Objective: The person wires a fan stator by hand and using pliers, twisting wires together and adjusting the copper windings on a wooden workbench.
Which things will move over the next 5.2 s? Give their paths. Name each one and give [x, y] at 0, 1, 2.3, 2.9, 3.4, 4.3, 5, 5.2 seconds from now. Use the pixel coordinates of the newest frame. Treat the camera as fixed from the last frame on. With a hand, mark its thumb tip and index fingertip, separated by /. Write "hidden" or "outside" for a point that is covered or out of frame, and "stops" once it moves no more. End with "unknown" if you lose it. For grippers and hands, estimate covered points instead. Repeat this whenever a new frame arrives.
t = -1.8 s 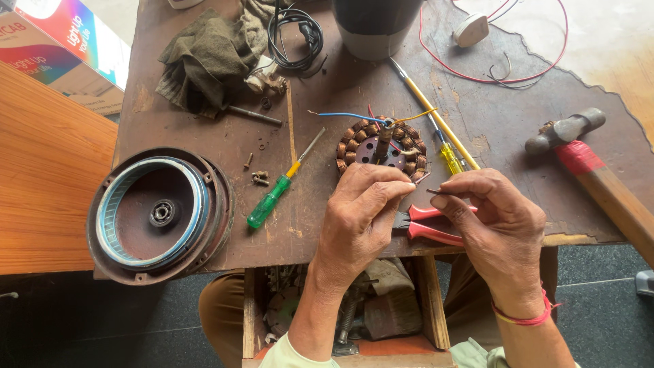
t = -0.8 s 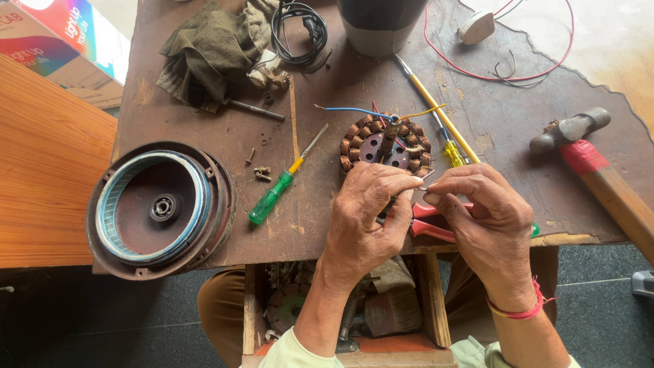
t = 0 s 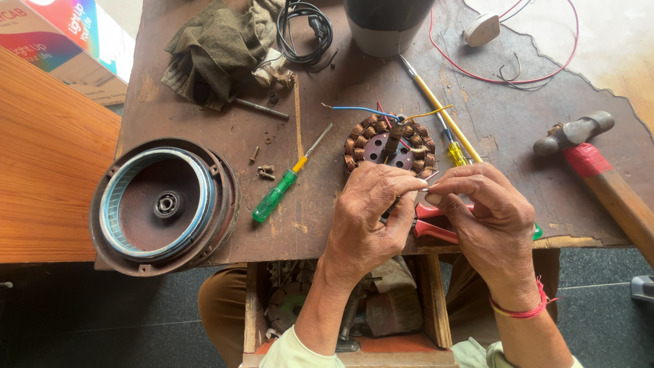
left hand: [411, 193]/[421, 180] [415, 197]/[414, 183] [424, 202]/[422, 186] [418, 199]/[420, 188] [419, 202]/[422, 188] [422, 193]/[427, 179] [415, 188]/[419, 174] [416, 187]/[422, 173]
right hand: [436, 198]/[432, 189] [440, 196]/[437, 191] [444, 198]/[447, 188] stops

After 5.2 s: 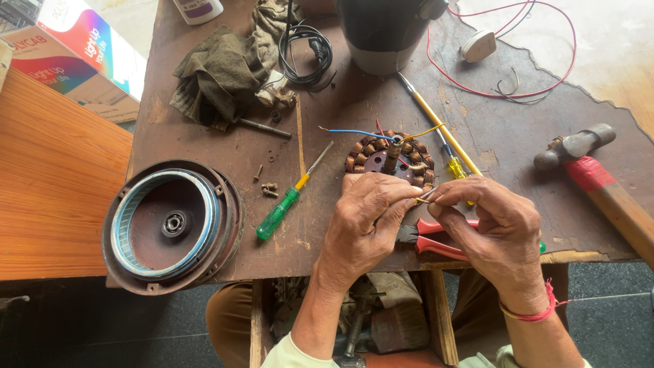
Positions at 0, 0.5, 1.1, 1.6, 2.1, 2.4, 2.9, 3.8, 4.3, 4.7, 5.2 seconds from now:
fan stator with copper windings: [389, 166] [390, 166] [391, 167] [390, 166] [390, 168] [391, 167] [389, 170] [383, 177] [383, 175] [390, 171] [392, 170]
right hand: [439, 211]/[440, 200] [438, 206]/[438, 194] [440, 206]/[441, 191] [435, 208]/[437, 196] [435, 209]/[435, 196] [435, 210]/[433, 198] [502, 174]/[505, 174] [431, 184]/[432, 170] [435, 180]/[433, 172] [468, 170]/[465, 159] [433, 182]/[430, 166]

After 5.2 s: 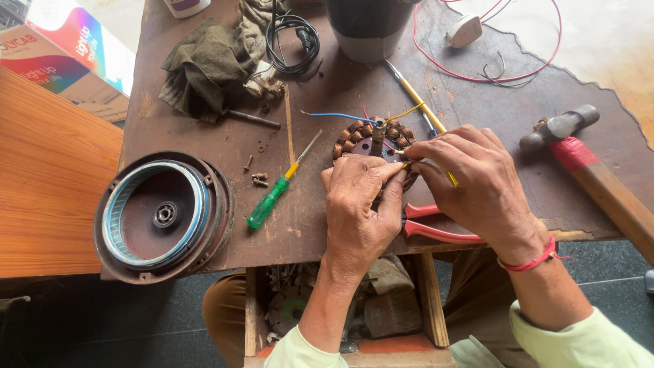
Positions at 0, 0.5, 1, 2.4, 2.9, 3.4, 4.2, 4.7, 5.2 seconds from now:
left hand: [400, 177]/[401, 164] [404, 174]/[405, 161] [403, 164]/[403, 151] [398, 172]/[401, 155] [406, 170]/[405, 156] [404, 171]/[407, 156] [404, 167]/[402, 157] stops
right hand: [416, 167]/[413, 152] [412, 159]/[415, 142] [421, 160]/[425, 149] [419, 169]/[409, 159] [416, 158]/[416, 130] [425, 149]/[418, 130] [430, 151]/[429, 141] [430, 166]/[411, 146] [418, 163]/[413, 148]

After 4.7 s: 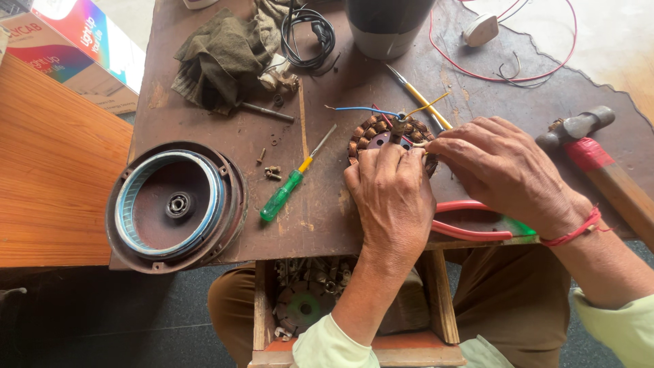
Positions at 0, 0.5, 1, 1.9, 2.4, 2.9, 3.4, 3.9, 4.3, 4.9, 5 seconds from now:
left hand: [421, 163]/[418, 150] [419, 167]/[419, 153] [427, 172]/[438, 142] [426, 164]/[423, 141] [430, 162]/[430, 143] [429, 164]/[423, 144] [429, 163]/[423, 144] [428, 162]/[424, 143] [429, 162]/[425, 142] [426, 163]/[422, 150] [427, 165]/[424, 156]
right hand: [450, 165]/[432, 144] [438, 161]/[434, 146] [446, 154]/[444, 129] [436, 161]/[437, 141] [449, 154]/[452, 139] [457, 173]/[437, 152] [448, 174]/[442, 158] [435, 170]/[428, 144] [448, 167]/[442, 148] [436, 164]/[438, 139] [436, 164]/[435, 131]

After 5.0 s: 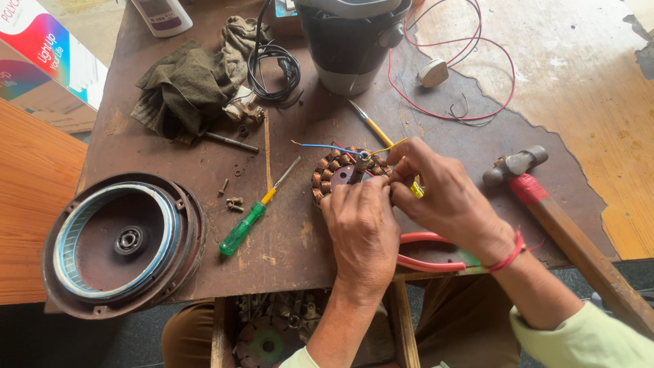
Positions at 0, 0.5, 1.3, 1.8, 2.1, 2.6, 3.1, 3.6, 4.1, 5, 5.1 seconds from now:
left hand: [386, 187]/[383, 179] [375, 196]/[380, 179] [372, 190]/[372, 175] [374, 193]/[373, 174] stops
right hand: [394, 186]/[393, 156] [394, 180]/[394, 174] [408, 197]/[394, 177] [405, 189]/[391, 179] [398, 195]/[387, 180] [397, 183]/[388, 178] [410, 192]/[402, 181] [410, 199]/[387, 188] [400, 187]/[390, 181] [411, 201]/[393, 190] [412, 202]/[392, 190]

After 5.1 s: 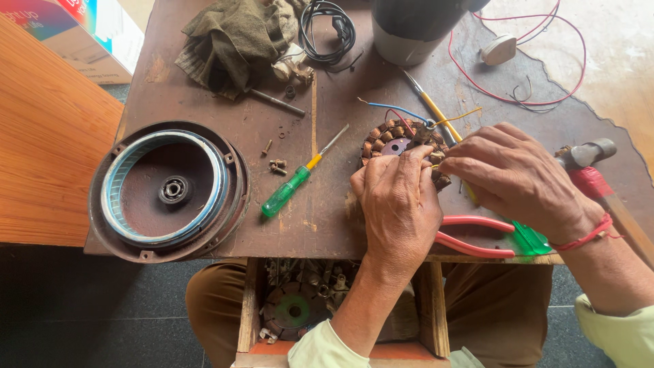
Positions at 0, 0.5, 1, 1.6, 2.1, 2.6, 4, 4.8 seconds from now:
left hand: [428, 168]/[430, 146] [428, 171]/[431, 146] [432, 170]/[433, 148] [430, 168]/[429, 147] [433, 169]/[431, 148] [431, 172]/[431, 151] [413, 174]/[423, 159] [417, 166]/[422, 147]
right hand: [462, 181]/[444, 166] [449, 166]/[449, 156] [451, 171]/[442, 159] [484, 163]/[466, 150] [447, 175]/[453, 163] [443, 183]/[443, 162] [444, 176]/[448, 161] [455, 169]/[450, 155]

